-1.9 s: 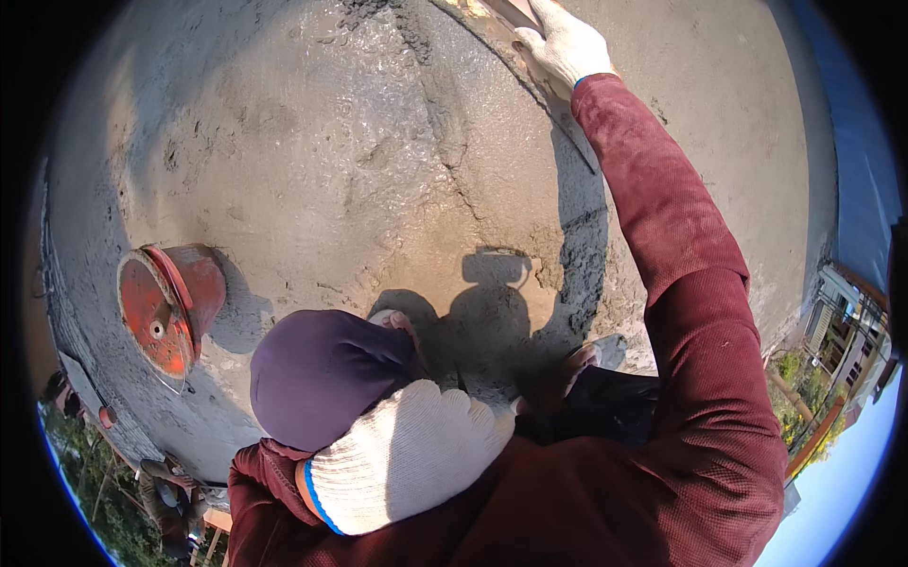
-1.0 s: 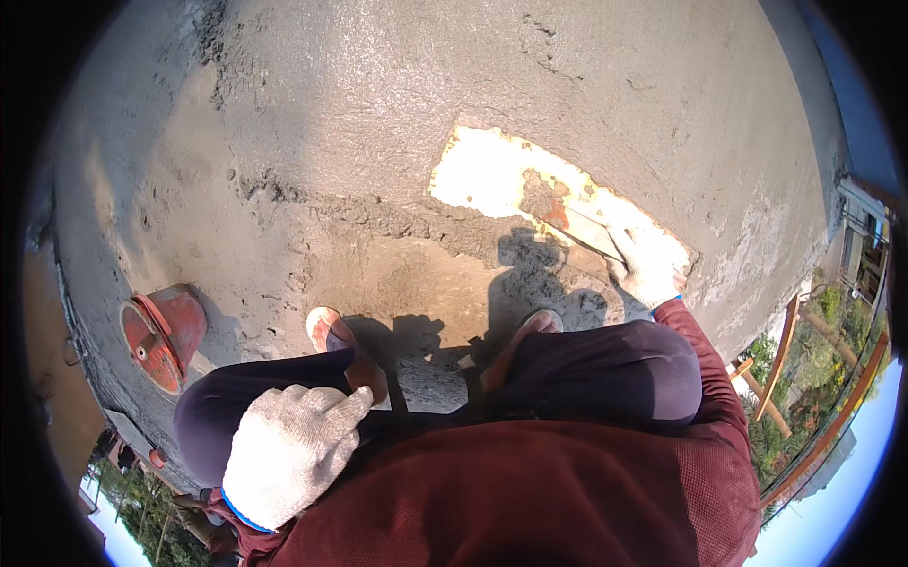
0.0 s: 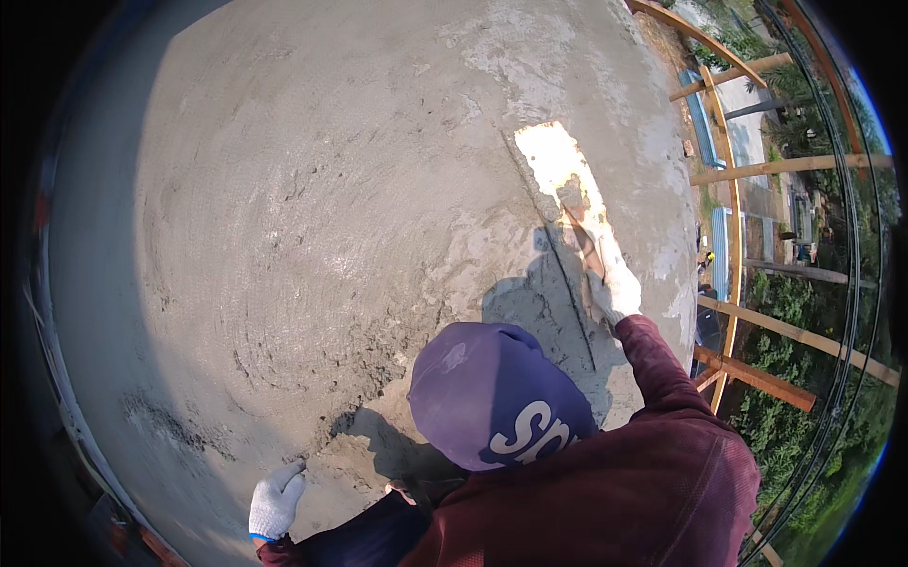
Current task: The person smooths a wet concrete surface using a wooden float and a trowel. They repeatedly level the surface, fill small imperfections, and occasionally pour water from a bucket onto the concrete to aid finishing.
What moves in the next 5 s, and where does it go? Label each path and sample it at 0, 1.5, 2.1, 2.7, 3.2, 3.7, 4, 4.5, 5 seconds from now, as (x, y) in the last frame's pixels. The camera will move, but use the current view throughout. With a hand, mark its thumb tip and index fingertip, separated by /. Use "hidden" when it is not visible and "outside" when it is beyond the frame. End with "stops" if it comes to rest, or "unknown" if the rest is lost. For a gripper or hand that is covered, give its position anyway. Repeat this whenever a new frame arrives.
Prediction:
long wooden float: (579, 238) (662, 232) (517, 240) (548, 217) (555, 208) (353, 109) (266, 259) (261, 222) (276, 403)
left hand: (302, 482)/(301, 471) (293, 439)/(300, 430) (291, 440)/(295, 432) (283, 495)/(283, 484) (273, 486)/(269, 469) (391, 506)/(383, 480) (416, 498)/(405, 480) (409, 530)/(401, 519) (396, 544)/(393, 542)
right hand: (594, 272)/(606, 235) (662, 264)/(686, 239) (557, 280)/(557, 244) (560, 247)/(571, 207) (568, 247)/(581, 204) (353, 108)/(330, 73) (270, 253)/(226, 247) (280, 213)/(242, 186) (298, 395)/(261, 384)

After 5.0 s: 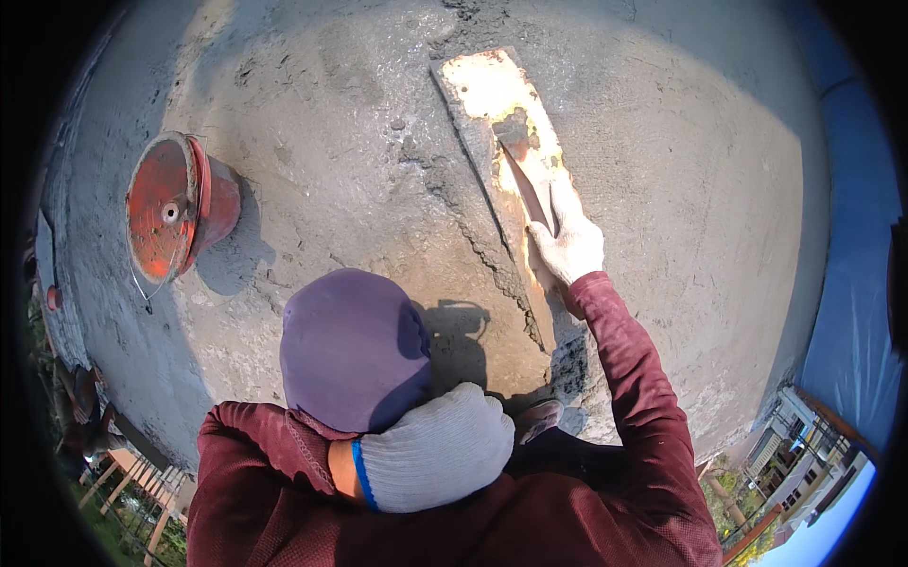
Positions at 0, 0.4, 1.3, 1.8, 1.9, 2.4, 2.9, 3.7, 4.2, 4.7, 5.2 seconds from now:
long wooden float: (525, 184) (620, 129) (638, 139) hidden hidden (806, 461) hidden hidden hidden hidden (322, 188)
left hand: (479, 447)/(475, 440) (444, 432)/(441, 419) outside (170, 485)/(176, 476) (147, 473)/(159, 474) (67, 435)/(64, 391) unknown
right hand: (537, 227)/(558, 180) (619, 139)/(654, 112) (700, 203)/(701, 142) unknown

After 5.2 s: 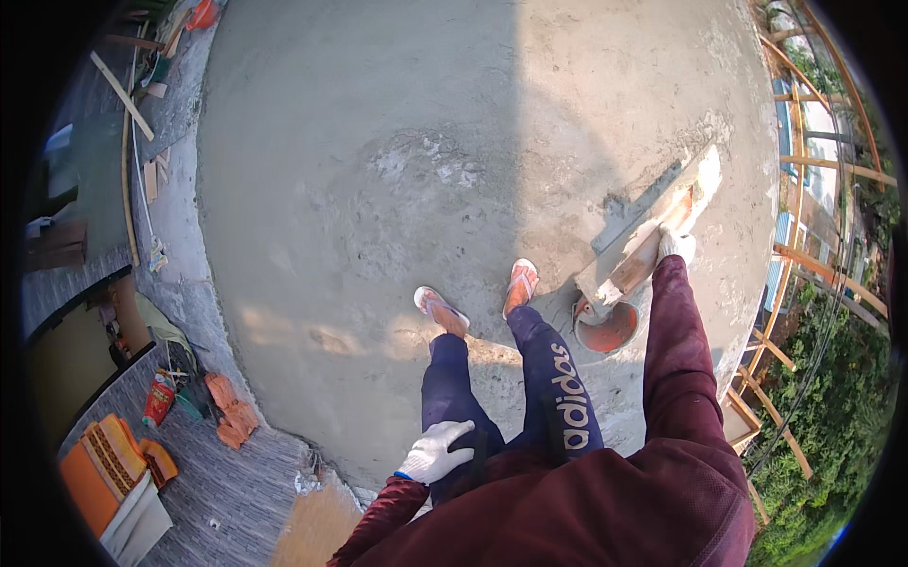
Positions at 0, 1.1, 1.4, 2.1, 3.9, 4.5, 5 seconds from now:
long wooden float: (657, 230) (485, 152) (465, 169) (462, 155) (523, 99) (534, 148) (516, 111)
left hand: (467, 446)/(468, 423) (448, 299)/(448, 283) (451, 301)/(451, 286) (463, 303)/(465, 292) (445, 287)/(446, 272) (439, 285)/(440, 271) (448, 294)/(450, 282)
right hand: (667, 222)/(674, 229) (494, 158)/(501, 136) (474, 179)/(478, 159) (471, 161)/(476, 134) (522, 103)/(520, 82) (542, 151)/(542, 131) (519, 114)/(515, 87)

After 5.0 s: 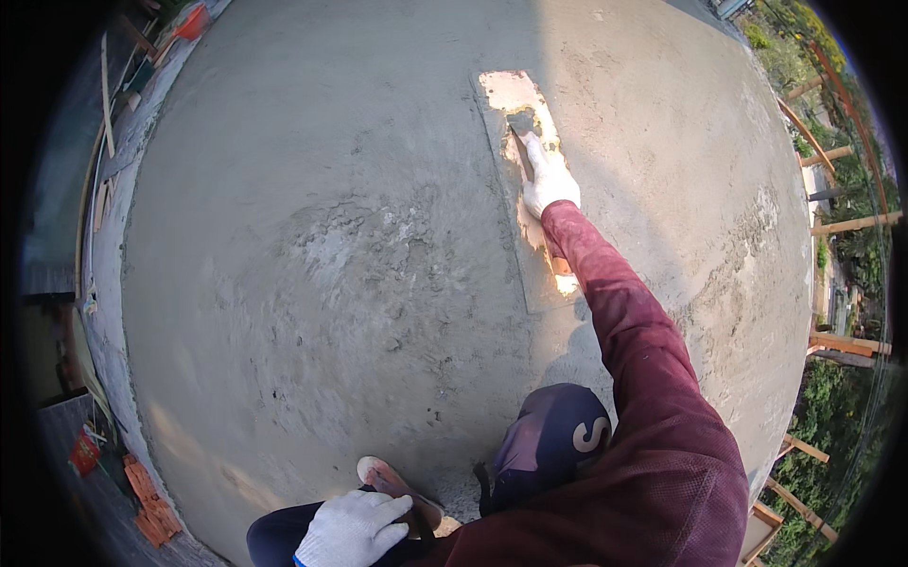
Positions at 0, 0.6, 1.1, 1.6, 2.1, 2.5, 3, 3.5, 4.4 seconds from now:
long wooden float: (531, 181) (468, 201) (488, 212) (454, 278) (349, 275) (339, 338) (332, 328) (410, 281) (404, 277)
left hand: (404, 530)/(407, 505) (421, 517)/(418, 493) (399, 529)/(390, 520) (398, 537)/(401, 524) (383, 540)/(386, 524) (380, 535)/(377, 522) (373, 536)/(375, 522) (384, 550)/(388, 533) (390, 541)/(409, 523)
right hand: (535, 186)/(532, 141) (476, 203)/(461, 161) (479, 223)/(477, 176) (441, 306)/(451, 257) (332, 281)/(317, 239) (354, 367)/(320, 336) (331, 338)/(299, 310) (410, 284)/(381, 259) (646, 500)/(650, 482)

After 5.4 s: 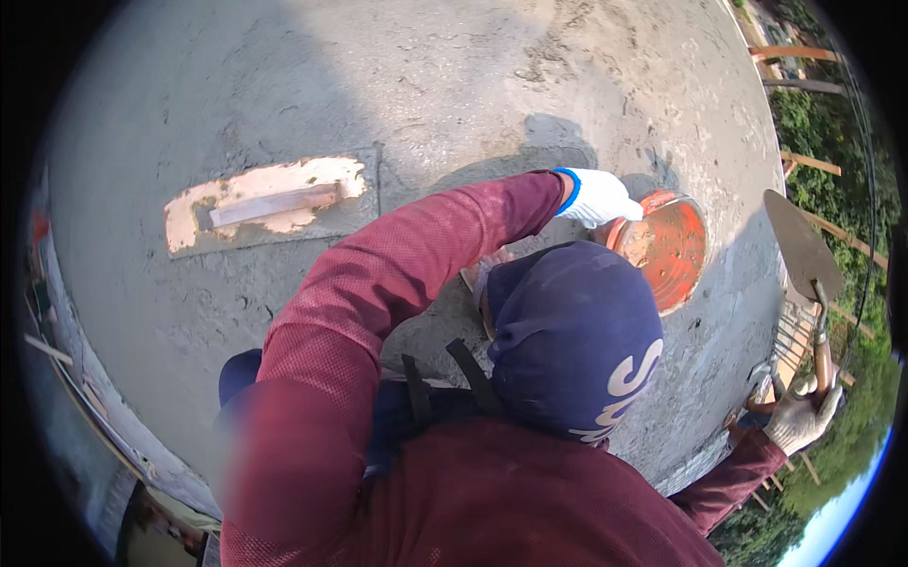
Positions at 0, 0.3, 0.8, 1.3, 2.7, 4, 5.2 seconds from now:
long wooden float: (272, 203) (272, 203) (272, 203) (272, 203) (272, 203) (291, 351) (188, 295)
pointed steel trowel with wooden handle: (817, 291) (548, 44) (238, 240) (294, 252) (176, 385) (232, 521) (212, 486)
left hand: (636, 217)/(616, 222) (372, 340)/(354, 318) (428, 454)/(404, 441) (406, 468)/(386, 449) (245, 482)/(233, 453) (249, 538)/(250, 526) (239, 519)/(223, 491)
right hand: (827, 372)/(821, 344) (637, 129)/(598, 105) (252, 233)/(256, 211) (299, 238)/(310, 224) (212, 393)/(188, 352) (315, 329)/(293, 346) (202, 294)/(178, 302)

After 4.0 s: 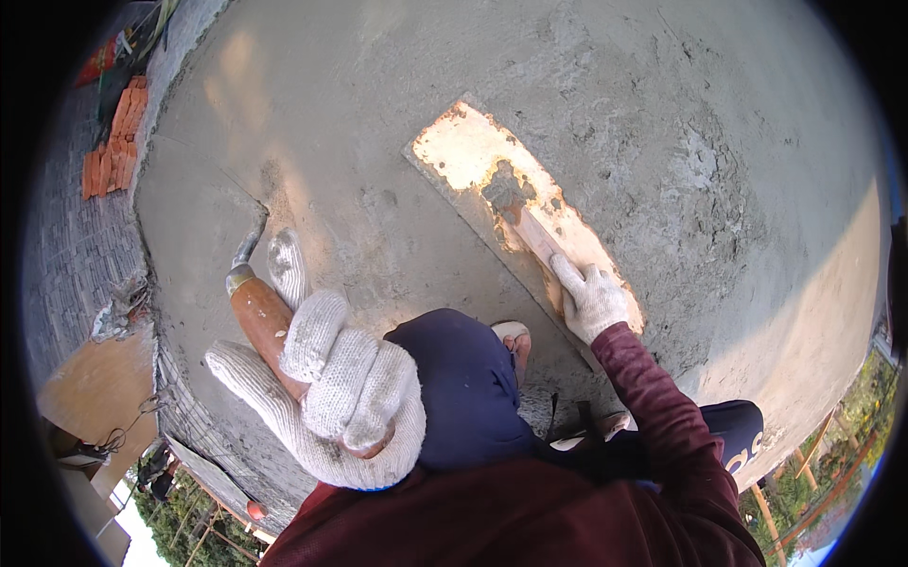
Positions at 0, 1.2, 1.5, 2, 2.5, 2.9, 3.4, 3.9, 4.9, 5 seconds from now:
long wooden float: (525, 227) (617, 74) (726, 130) (783, 287) (730, 431) (710, 461) (707, 469) (688, 478) (723, 291) (672, 280)
pointed steel trowel with wooden handle: (250, 238) (402, 162) (559, 217) (758, 325) (772, 296) (782, 243) (845, 277) (832, 306) (802, 345) (794, 324)
left hand: (231, 340)/(315, 366) (327, 333)/(380, 208) (392, 426)/(549, 303) (714, 450)/(730, 337) (776, 344)/(752, 289) (798, 275)/(768, 221) (852, 318)/(841, 255) (843, 356)/(836, 287) (765, 457)/(782, 350) (762, 436)/(769, 323)
right hand: (568, 284)/(545, 246) (622, 107)/(620, 60) (731, 144)/(750, 110) (783, 299)/(809, 285) (723, 434)/(742, 439) (708, 461)/(721, 466) (699, 465)/(711, 474) (685, 476)/(695, 488) (706, 313)/(736, 296) (665, 306)/(688, 269)

